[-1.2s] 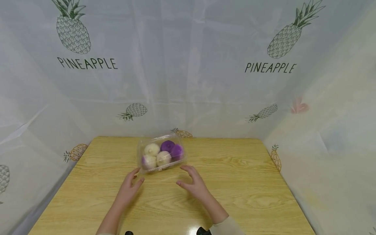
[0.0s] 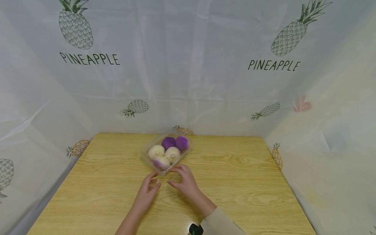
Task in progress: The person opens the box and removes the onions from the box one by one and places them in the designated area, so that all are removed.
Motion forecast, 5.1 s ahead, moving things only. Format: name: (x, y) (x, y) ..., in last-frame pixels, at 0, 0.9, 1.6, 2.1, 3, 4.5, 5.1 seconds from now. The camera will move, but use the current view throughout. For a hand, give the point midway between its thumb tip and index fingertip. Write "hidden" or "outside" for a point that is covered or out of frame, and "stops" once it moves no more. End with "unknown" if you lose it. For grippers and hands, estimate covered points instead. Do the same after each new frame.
clear plastic clamshell box: (167, 152) (169, 151) (168, 152) (169, 156) (173, 163) stops
purple onion: (182, 144) (182, 142) (182, 143) (184, 147) (190, 156) stops
left hand: (158, 179) (164, 180) (163, 183) (161, 186) (163, 193) stops
right hand: (168, 179) (168, 178) (169, 179) (168, 185) (164, 195) (163, 195) (161, 196)

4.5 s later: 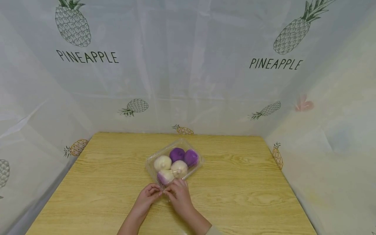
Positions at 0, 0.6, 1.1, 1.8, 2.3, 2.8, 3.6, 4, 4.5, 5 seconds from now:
clear plastic clamshell box: (175, 164) (174, 164) (175, 165) (175, 165) (176, 164) (175, 164) (170, 166) (165, 167) (161, 166) (160, 165)
purple onion: (191, 157) (191, 158) (191, 159) (192, 159) (192, 159) (192, 160) (186, 165) (182, 167) (177, 169) (175, 169)
left hand: (161, 194) (160, 194) (159, 195) (159, 195) (157, 190) (154, 187) (143, 185) (137, 182) (132, 179) (132, 174)
right hand: (163, 196) (161, 196) (161, 197) (160, 195) (158, 194) (166, 189) (186, 184) (190, 183) (186, 185) (181, 187)

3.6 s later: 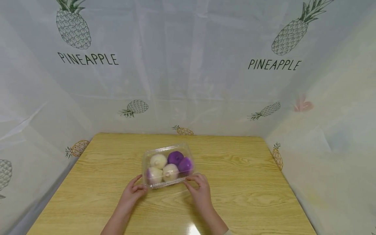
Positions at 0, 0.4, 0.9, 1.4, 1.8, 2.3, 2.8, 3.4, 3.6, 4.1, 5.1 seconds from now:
clear plastic clamshell box: (169, 166) (165, 167) (161, 167) stops
purple onion: (186, 166) (182, 168) (176, 170) (175, 170) stops
left hand: (143, 185) (137, 183) (132, 179) (132, 174) (133, 174) (133, 173) (133, 173) (132, 173) (133, 173) (132, 175) (132, 177)
right hand: (185, 184) (189, 184) (185, 186) (180, 188) (179, 188) (179, 188) (179, 188) (179, 186) (179, 185) (179, 183) (179, 166)

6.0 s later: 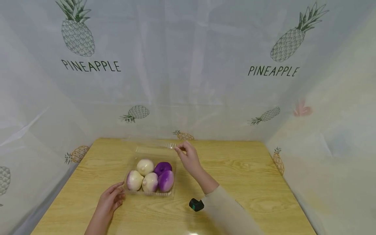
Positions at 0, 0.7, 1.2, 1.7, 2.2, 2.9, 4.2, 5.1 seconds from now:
clear plastic clamshell box: (151, 176) (150, 176) (149, 176) (146, 177) (147, 176) (146, 177) (144, 180) (147, 180)
left hand: (121, 187) (120, 188) (119, 189) (116, 190) (116, 190) (116, 190) (111, 194) (116, 194)
right hand: (176, 151) (176, 137) (175, 138) (172, 139) (171, 138) (172, 143) (171, 153) (162, 163)

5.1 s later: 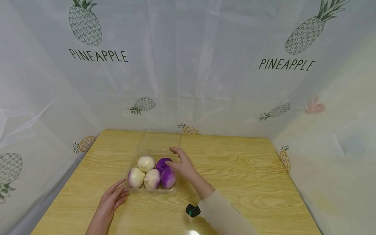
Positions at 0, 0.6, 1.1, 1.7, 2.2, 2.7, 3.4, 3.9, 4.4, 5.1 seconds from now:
purple onion: (168, 178) (168, 178) (169, 176) (169, 174) (177, 166) (187, 157) (196, 154) stops
right hand: (167, 157) (159, 173) (165, 180) (166, 179) (174, 168) (186, 157) (197, 153) (198, 156) stops

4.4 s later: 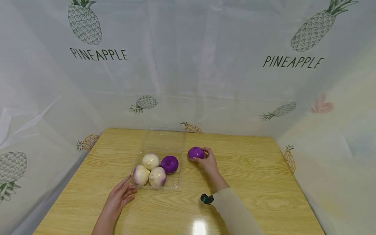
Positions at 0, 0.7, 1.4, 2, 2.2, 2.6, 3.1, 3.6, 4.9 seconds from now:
right hand: (198, 155) (197, 156) (197, 159) (198, 158) (199, 155) (193, 155) (181, 162) (172, 168) (158, 181)

